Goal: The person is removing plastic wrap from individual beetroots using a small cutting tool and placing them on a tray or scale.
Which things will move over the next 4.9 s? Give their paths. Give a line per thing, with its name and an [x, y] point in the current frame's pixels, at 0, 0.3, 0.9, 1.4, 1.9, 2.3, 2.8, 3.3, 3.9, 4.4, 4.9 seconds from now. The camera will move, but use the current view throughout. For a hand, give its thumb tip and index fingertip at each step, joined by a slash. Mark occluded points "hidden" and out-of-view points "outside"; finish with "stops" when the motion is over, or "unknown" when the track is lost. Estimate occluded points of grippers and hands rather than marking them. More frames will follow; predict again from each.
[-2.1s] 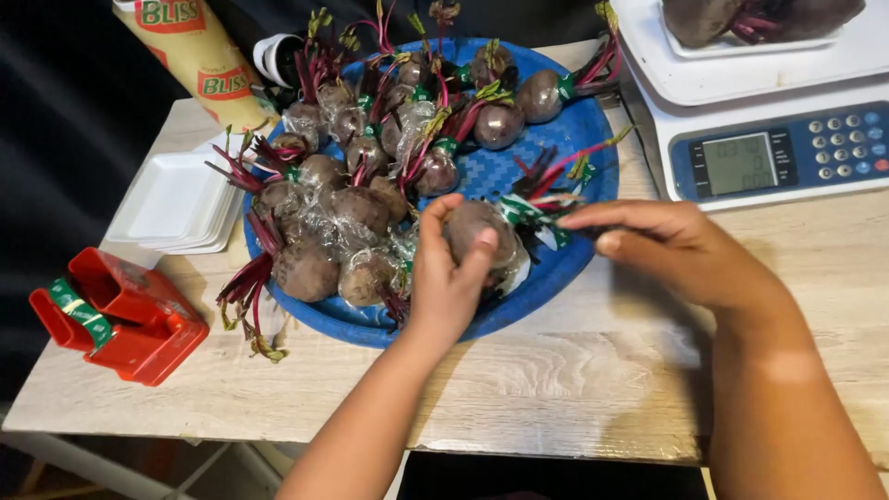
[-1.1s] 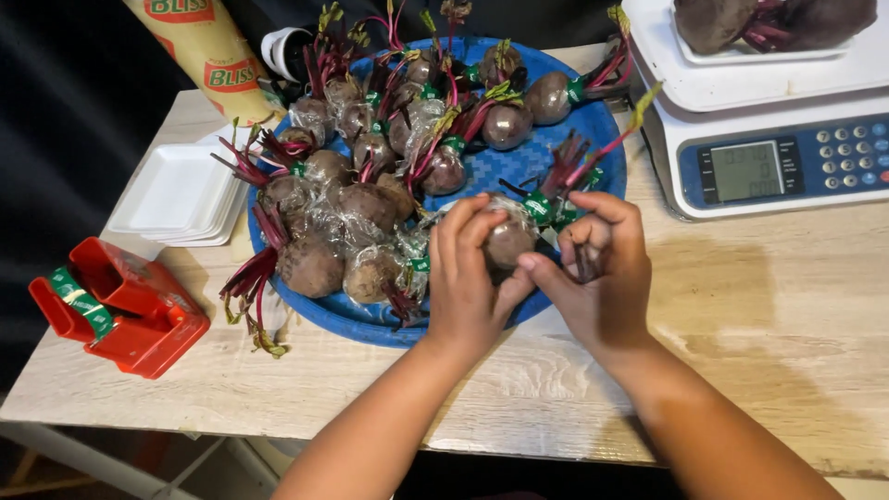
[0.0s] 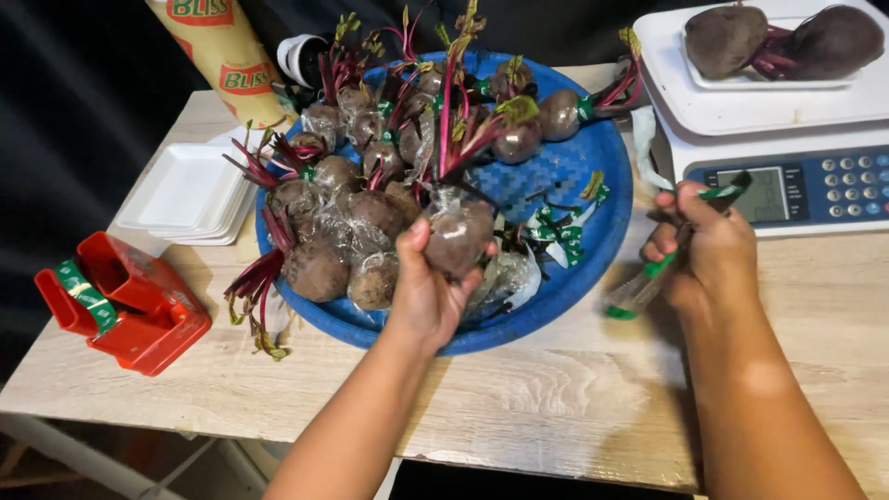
plastic-wrapped beetroot with long pink stem: [458, 236] [489, 240] [519, 259] [524, 263] [515, 253] [509, 236] [511, 249] [520, 259] [529, 258] [499, 244] [476, 219]
utility knife with clear and green handle: [674, 250] [636, 227] [591, 267] [603, 270] [614, 254] [595, 252] [596, 265] [597, 264] [604, 252] [595, 280] [582, 282]
strip of green printed tape: [646, 150] [575, 224] hidden hidden hidden hidden hidden hidden hidden hidden hidden
left hand: [423, 217]/[470, 212] [506, 255]/[468, 205] [549, 294]/[500, 224] [557, 297]/[504, 225] [555, 290]/[496, 222] [528, 259]/[462, 205] [545, 279]/[482, 211] [547, 292]/[488, 222] [525, 294]/[502, 248] [531, 279]/[471, 229] [444, 199]/[513, 203]
right hand: [679, 190]/[688, 191] [592, 236]/[604, 201] [545, 252]/[554, 224] [559, 236]/[559, 243] [572, 236]/[609, 216] [540, 248]/[550, 223] [539, 254]/[562, 229] [563, 248]/[565, 250] [574, 238]/[572, 241] [583, 238]/[587, 243] [575, 235]/[582, 240]

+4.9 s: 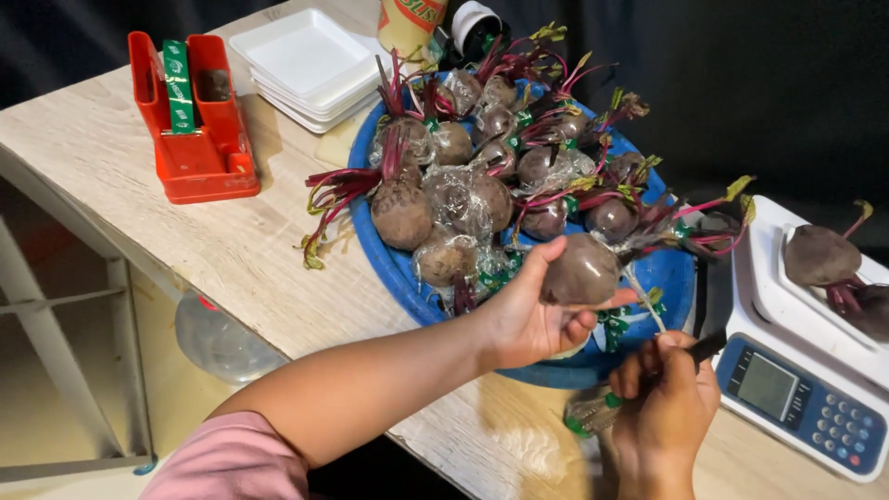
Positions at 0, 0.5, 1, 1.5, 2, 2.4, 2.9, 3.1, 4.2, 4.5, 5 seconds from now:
plastic-wrapped beetroot with long pink stem: [581, 272] [599, 288] [586, 295] [596, 306] [608, 312] [611, 322] [607, 311] [600, 303] [584, 302] stops
utility knife with clear and green handle: [643, 382] [647, 382] [644, 380] [651, 383] [684, 379] [686, 381] [651, 384] [663, 395] [658, 339] [659, 349] [648, 353]
left hand: [567, 238]/[620, 280] [570, 254]/[611, 298] [561, 263]/[616, 304] [566, 276]/[617, 311] [604, 324]/[591, 283] [616, 352]/[598, 285] [620, 343]/[587, 277] [601, 307]/[590, 276] [559, 261]/[606, 312] [558, 262]/[606, 316] [555, 259]/[593, 313]
right hand: [661, 340]/[667, 348] [668, 340]/[674, 348] [660, 336]/[673, 346] [679, 338]/[682, 340] [684, 340]/[692, 340] [687, 336]/[693, 346] [623, 346]/[629, 349] [640, 360]/[663, 340] [655, 348]/[668, 339] [648, 345]/[655, 327] [638, 345]/[637, 332]

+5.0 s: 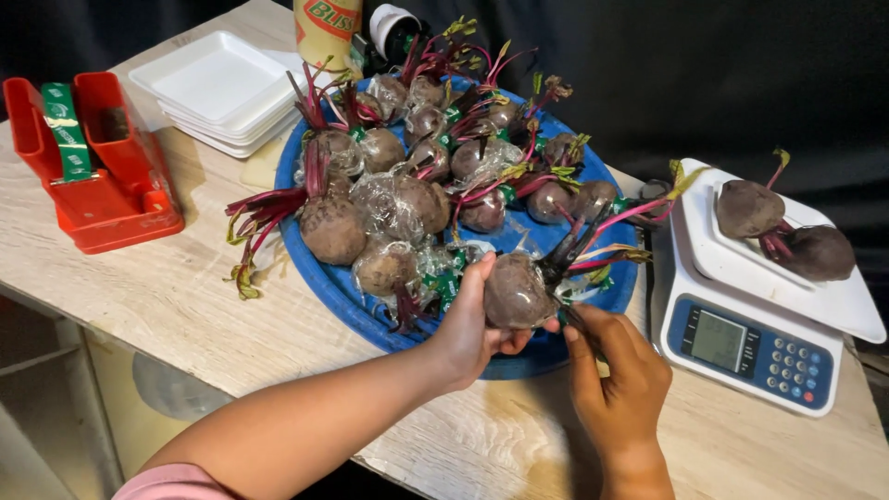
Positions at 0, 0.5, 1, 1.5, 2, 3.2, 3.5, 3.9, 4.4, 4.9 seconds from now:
plastic-wrapped beetroot with long pink stem: [518, 292] [525, 289] [526, 286] [530, 290] [537, 290] [523, 289] stops
utility knife with clear and green handle: [586, 333] [596, 332] [587, 330] [620, 352] [589, 341] [601, 314] [592, 313] stops
left hand: [489, 253]/[533, 301] [527, 283]/[552, 306] [506, 257]/[550, 294] [508, 253]/[548, 293] [504, 251]/[558, 288] [541, 292]/[528, 283] [538, 295]/[514, 264] [540, 301]/[525, 263] [541, 297]/[524, 258] [541, 297]/[528, 269]
right hand: [576, 327]/[574, 314] [583, 324]/[585, 308] [581, 330]/[576, 307] [594, 321]/[649, 290] [575, 323]/[573, 316] [591, 312]/[600, 298] [597, 322]/[600, 310] [588, 323]/[593, 318] stops

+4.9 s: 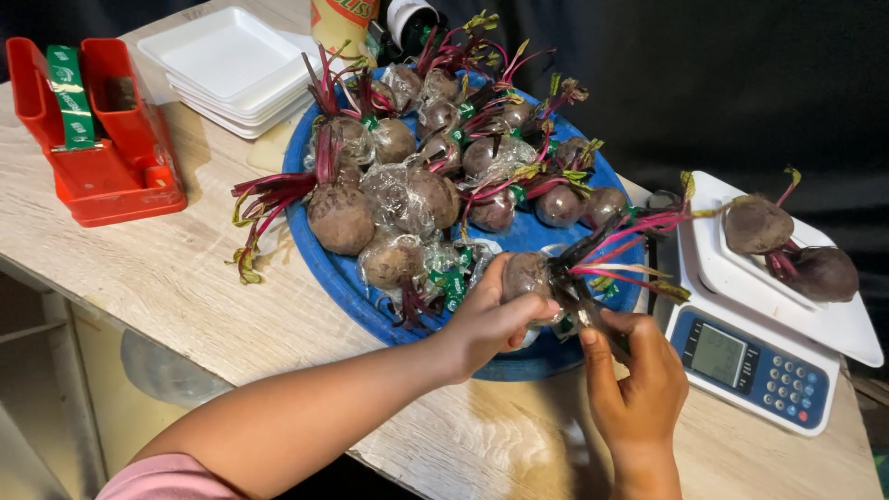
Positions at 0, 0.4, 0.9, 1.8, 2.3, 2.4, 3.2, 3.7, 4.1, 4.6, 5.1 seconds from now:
plastic-wrapped beetroot with long pink stem: [532, 286] [537, 297] [540, 302] [538, 298] [534, 293] [534, 292] [531, 288] stops
utility knife with clear and green handle: [600, 328] [605, 334] [606, 341] [625, 342] [609, 321] [613, 321] [607, 325] [614, 324] [615, 323] [611, 323] [601, 326]
left hand: [551, 302]/[538, 273] [551, 309]/[522, 259] [554, 314]/[549, 290] [558, 310]/[538, 288] [552, 302]/[533, 279] [551, 304]/[535, 282] [549, 312]/[540, 271] [554, 303]/[533, 259] [553, 304]/[530, 252] [557, 307]/[536, 248] [551, 303]/[539, 260]
right hand: [591, 332]/[606, 324] [588, 331]/[597, 333] [584, 330]/[596, 335] [585, 323]/[608, 325] [617, 324]/[612, 334] [621, 324]/[615, 336] [610, 329]/[610, 331] [633, 319]/[616, 344] [634, 318]/[618, 345] [624, 321]/[611, 343] [605, 328]/[603, 330]

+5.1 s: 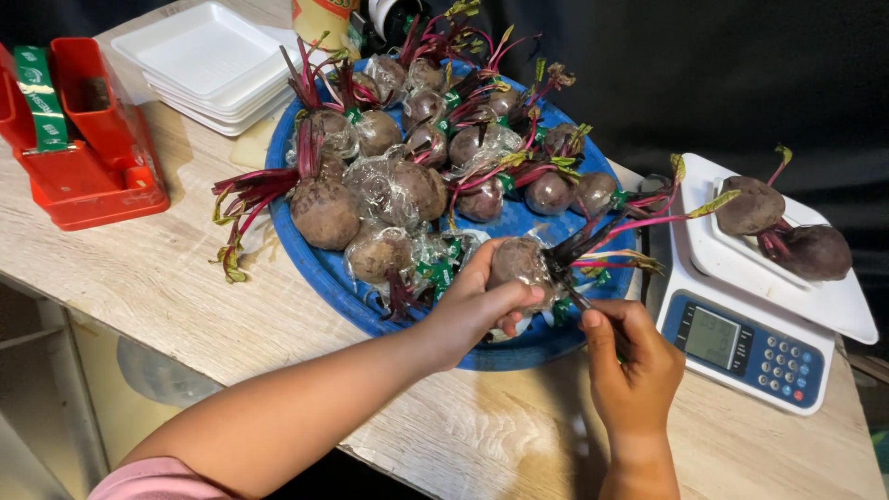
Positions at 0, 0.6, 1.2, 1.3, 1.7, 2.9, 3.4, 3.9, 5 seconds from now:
utility knife with clear and green handle: [589, 311] [589, 316] [587, 318] [589, 319] [587, 319] [629, 309] [600, 311] [594, 316] [586, 345]
left hand: [538, 289]/[527, 247] [538, 289]/[522, 239] [549, 299]/[525, 249] [547, 295]/[533, 264] [551, 302]/[525, 251] [531, 273]/[512, 254] [527, 252]/[526, 276] [532, 267]/[531, 281] [552, 282]/[523, 243]
right hand: [593, 313]/[591, 315] [575, 308]/[586, 306] [572, 308]/[583, 308] [575, 308]/[584, 310] [572, 308]/[584, 310] [645, 300]/[630, 321] [612, 304]/[598, 315] [604, 304]/[588, 333] [591, 298]/[569, 323]

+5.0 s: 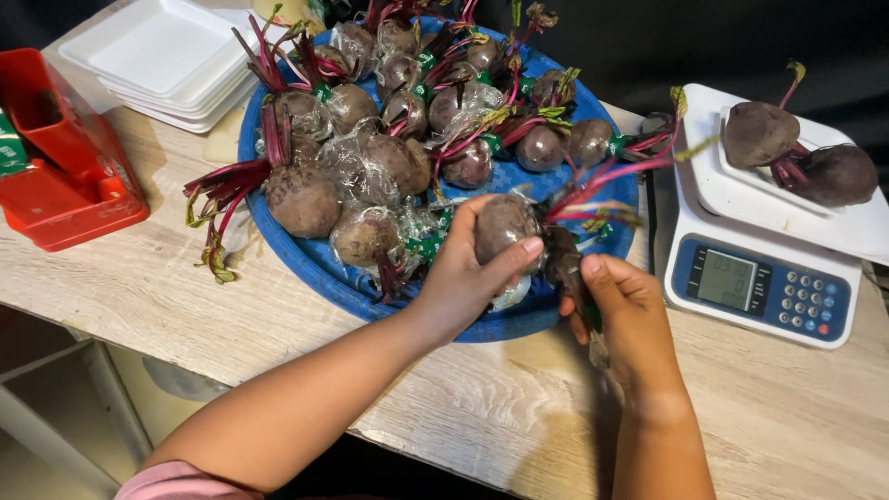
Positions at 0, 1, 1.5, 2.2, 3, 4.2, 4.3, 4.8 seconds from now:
plastic-wrapped beetroot with long pink stem: [507, 232] [516, 236] [515, 236] [517, 234] [525, 249] [502, 224] [502, 223] [511, 228]
utility knife with clear and green handle: [586, 303] [605, 286] [595, 282] [594, 278] [588, 287] [589, 254] [587, 257] [587, 267]
left hand: [541, 242]/[511, 204] [558, 277]/[516, 203] [561, 276]/[516, 201] [555, 270]/[519, 198] [559, 293]/[532, 222] [557, 261]/[504, 190] [537, 241]/[494, 193] [540, 257]/[505, 186]
right hand: [587, 254]/[568, 282] [627, 252]/[598, 274] [609, 250]/[589, 273] [606, 253]/[589, 273] [596, 255]/[576, 283] [592, 257]/[589, 251] [595, 256]/[586, 253] [579, 265]/[585, 249]

